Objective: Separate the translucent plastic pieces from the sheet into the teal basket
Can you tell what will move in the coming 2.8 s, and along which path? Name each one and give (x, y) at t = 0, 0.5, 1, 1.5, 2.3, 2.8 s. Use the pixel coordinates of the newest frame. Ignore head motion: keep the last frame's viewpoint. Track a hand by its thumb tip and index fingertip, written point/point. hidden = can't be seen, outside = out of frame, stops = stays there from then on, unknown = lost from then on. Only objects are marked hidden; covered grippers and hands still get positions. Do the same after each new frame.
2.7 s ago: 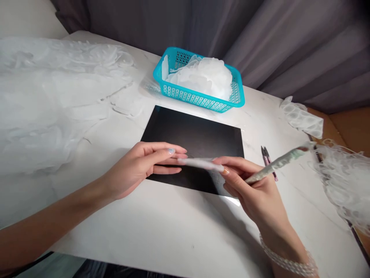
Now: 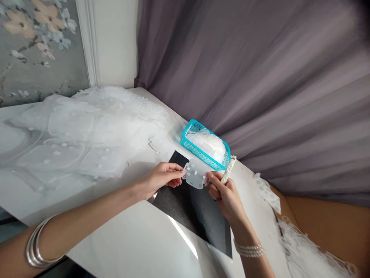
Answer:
translucent plastic piece: (197, 174) (220, 154) hidden hidden hidden hidden
translucent plastic piece: hidden hidden hidden (194, 169) (197, 178) (199, 176)
craft knife wrapped in white tape: (228, 171) (241, 156) (209, 152) (221, 174) (227, 177) (224, 178)
left hand: (186, 172)/(186, 175) (167, 159)/(172, 150) (171, 147)/(169, 141) (189, 164)/(195, 165) (192, 172)/(201, 171) (190, 163)/(197, 167)
right hand: (209, 172)/(208, 181) (223, 152)/(225, 153) (196, 155)/(195, 158) (207, 173)/(201, 174) (208, 180)/(206, 183) (207, 182)/(205, 182)

